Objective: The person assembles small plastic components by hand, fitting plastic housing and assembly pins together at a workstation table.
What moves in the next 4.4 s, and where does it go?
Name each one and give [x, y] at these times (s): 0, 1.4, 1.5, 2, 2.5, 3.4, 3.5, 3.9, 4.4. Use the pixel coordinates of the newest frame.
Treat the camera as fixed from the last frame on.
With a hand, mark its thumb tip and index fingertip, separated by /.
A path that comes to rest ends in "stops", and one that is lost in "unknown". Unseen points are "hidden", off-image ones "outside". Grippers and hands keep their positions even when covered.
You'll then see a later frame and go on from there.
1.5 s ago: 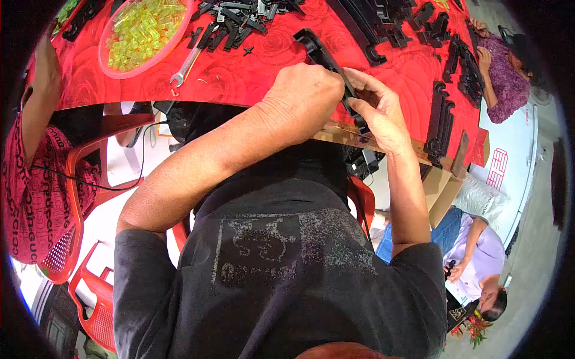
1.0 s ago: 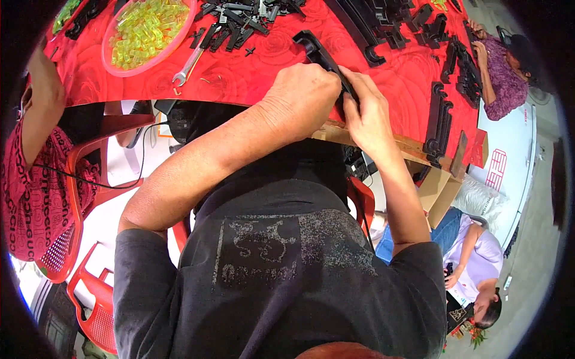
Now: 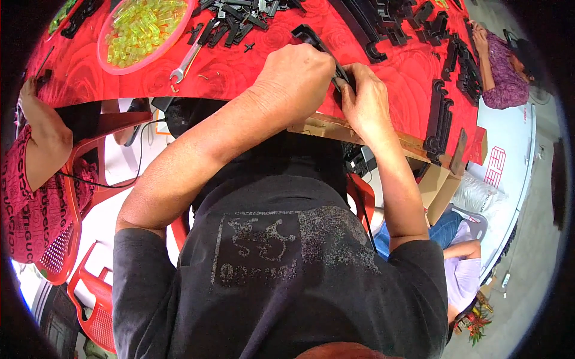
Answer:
long black plastic housing: [336, 69] [334, 66] [334, 65] [334, 67] [333, 66] [345, 75] [345, 77] [344, 85] [332, 83]
left hand: [321, 73]/[310, 72] [316, 86]/[312, 79] [311, 82]/[307, 75] [312, 83]/[310, 77] [313, 85]/[310, 78] [328, 75]/[322, 59] [333, 75]/[323, 59] [338, 78]/[322, 62] [328, 73]/[319, 65]
right hand: [343, 82]/[346, 72] [337, 79]/[345, 75] [337, 80]/[345, 74] [336, 79]/[345, 74] [339, 80]/[346, 74] [348, 82]/[336, 63] [350, 83]/[337, 62] [350, 101]/[338, 67] [329, 100]/[338, 67]

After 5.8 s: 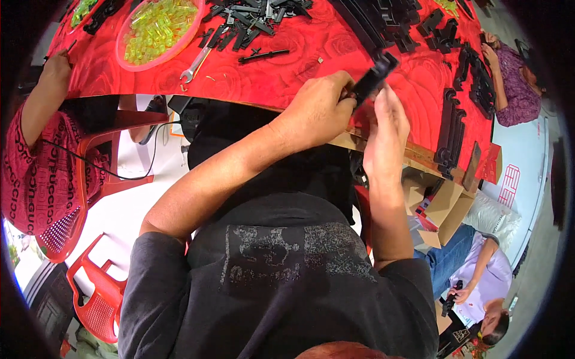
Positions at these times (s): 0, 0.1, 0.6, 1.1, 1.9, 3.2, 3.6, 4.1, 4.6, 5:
long black plastic housing: [354, 95] [357, 101] [356, 105] [356, 104] [362, 112] [371, 113] [364, 108] [367, 105] [361, 108] [361, 103]
left hand: [350, 99]/[348, 88] [353, 106]/[351, 94] [352, 106]/[346, 115] [353, 107]/[349, 116] [346, 128]/[341, 108] [354, 169]/[352, 108] [344, 157]/[354, 115] [344, 151]/[354, 112] [256, 28]/[265, 17] [259, 24]/[256, 21]
right hand: [378, 93]/[372, 79] [383, 89]/[369, 78] [388, 88]/[373, 89] [386, 89]/[372, 88] [395, 90]/[379, 95] [406, 89]/[389, 91] [401, 88]/[384, 87] [402, 84]/[385, 84] [397, 86]/[379, 87] [398, 88]/[382, 85]

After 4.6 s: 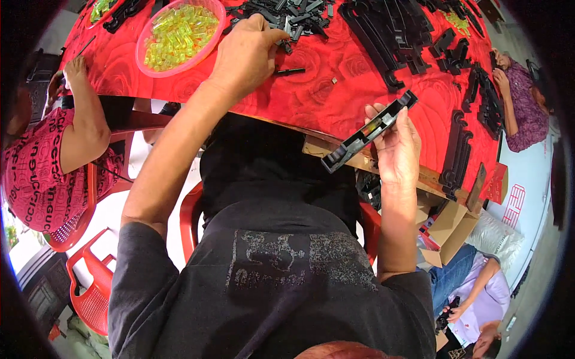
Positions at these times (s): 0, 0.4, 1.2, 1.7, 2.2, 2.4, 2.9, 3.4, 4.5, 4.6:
long black plastic housing: [371, 129] [371, 124] [374, 114] [361, 134] [357, 145] [350, 149] [356, 146] [361, 144] stops
left hand: [275, 45]/[283, 34] [278, 41]/[275, 37] [341, 118]/[339, 119] [331, 109]/[325, 110] [335, 126]/[334, 120] [338, 129]/[337, 125] [344, 134]/[343, 126] [353, 137]/[353, 129] stops
right hand: [406, 109]/[389, 109] [408, 111]/[392, 107] [417, 125]/[404, 109] [431, 151]/[389, 139] [384, 161]/[368, 138] [379, 166]/[364, 139] [382, 166]/[369, 136] [381, 164]/[373, 135] [378, 159]/[375, 136] [377, 159]/[375, 136]

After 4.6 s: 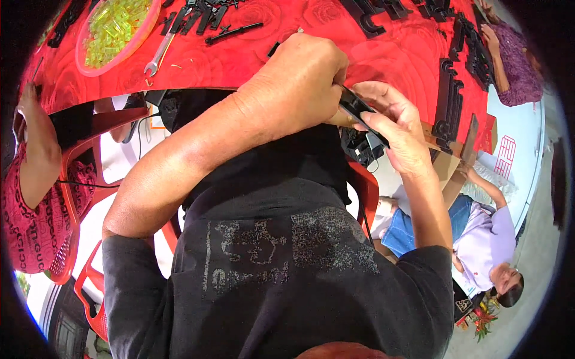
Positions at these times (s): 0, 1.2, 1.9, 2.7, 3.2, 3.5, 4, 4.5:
long black plastic housing: [341, 95] [337, 77] [341, 67] [341, 77] [342, 78] [338, 80] stops
left hand: [335, 89]/[332, 80] [267, 46]/[264, 43] [306, 31]/[302, 12] [323, 73]/[321, 64] [325, 72]/[318, 61] [322, 77]/[313, 65] [318, 74]/[311, 65] [316, 75]/[311, 66]
right hand: [363, 114]/[356, 89] [362, 92]/[358, 82] [360, 82]/[357, 72] [351, 81]/[354, 72] [352, 81]/[349, 68] [346, 84]/[344, 74] [352, 88]/[348, 83] [356, 92]/[350, 85]

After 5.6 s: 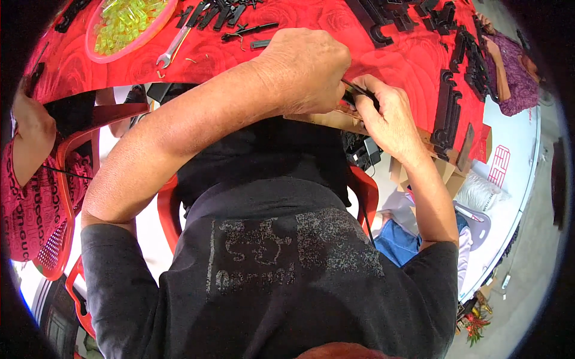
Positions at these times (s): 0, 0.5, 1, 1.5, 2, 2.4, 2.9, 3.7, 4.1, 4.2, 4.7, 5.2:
long black plastic housing: [346, 89] [342, 90] [339, 91] [345, 90] [343, 89] [341, 88] [341, 90] [345, 88] [344, 86] [345, 88] [332, 83] [333, 85]
left hand: [329, 81]/[318, 70] [325, 84]/[315, 73] [322, 81]/[312, 69] [317, 97]/[340, 85] [309, 89]/[328, 80] [312, 93]/[341, 85] [313, 96]/[342, 86] [315, 94]/[339, 86] [316, 94]/[340, 86] [319, 94]/[341, 86] [243, 40]/[249, 29] [256, 41]/[252, 33]
right hand: [360, 97]/[354, 89] [356, 98]/[350, 87] [357, 98]/[349, 88] [358, 94]/[356, 85] [362, 109]/[369, 92] [363, 106]/[362, 96] [364, 106]/[364, 98] [362, 102]/[365, 96] [363, 102]/[364, 96] [363, 103]/[364, 96] [363, 103]/[364, 96] [363, 112]/[364, 100]

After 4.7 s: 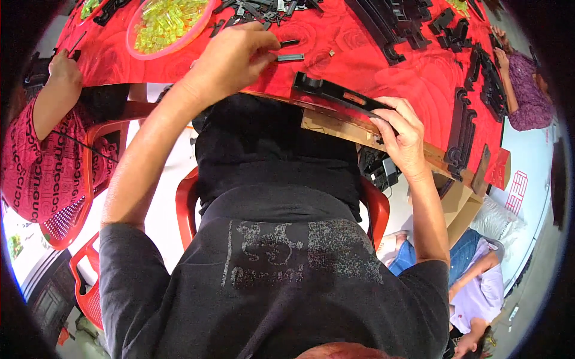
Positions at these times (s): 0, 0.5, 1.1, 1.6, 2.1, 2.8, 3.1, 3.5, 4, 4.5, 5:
long black plastic housing: [349, 99] [348, 100] [350, 104] [354, 110] [362, 111] [364, 110] [365, 110] [367, 111] [368, 113] [367, 114] [368, 118]
left hand: [267, 55]/[274, 46] [279, 57]/[276, 48] [326, 82]/[326, 75] [340, 95]/[339, 87] [353, 102]/[352, 94] [357, 98]/[355, 93] [358, 96]/[355, 91] [360, 99]/[358, 93] [357, 96]/[356, 92] [353, 97]/[351, 95] [354, 103]/[351, 99]
right hand: [377, 119]/[378, 112] [376, 127]/[376, 115] [369, 136]/[363, 105] [371, 129]/[361, 105] [372, 127]/[366, 105] [374, 123]/[371, 105] [375, 122]/[371, 107] [375, 122]/[371, 107] [375, 120]/[370, 108] [375, 121]/[369, 110] [377, 125]/[370, 113]

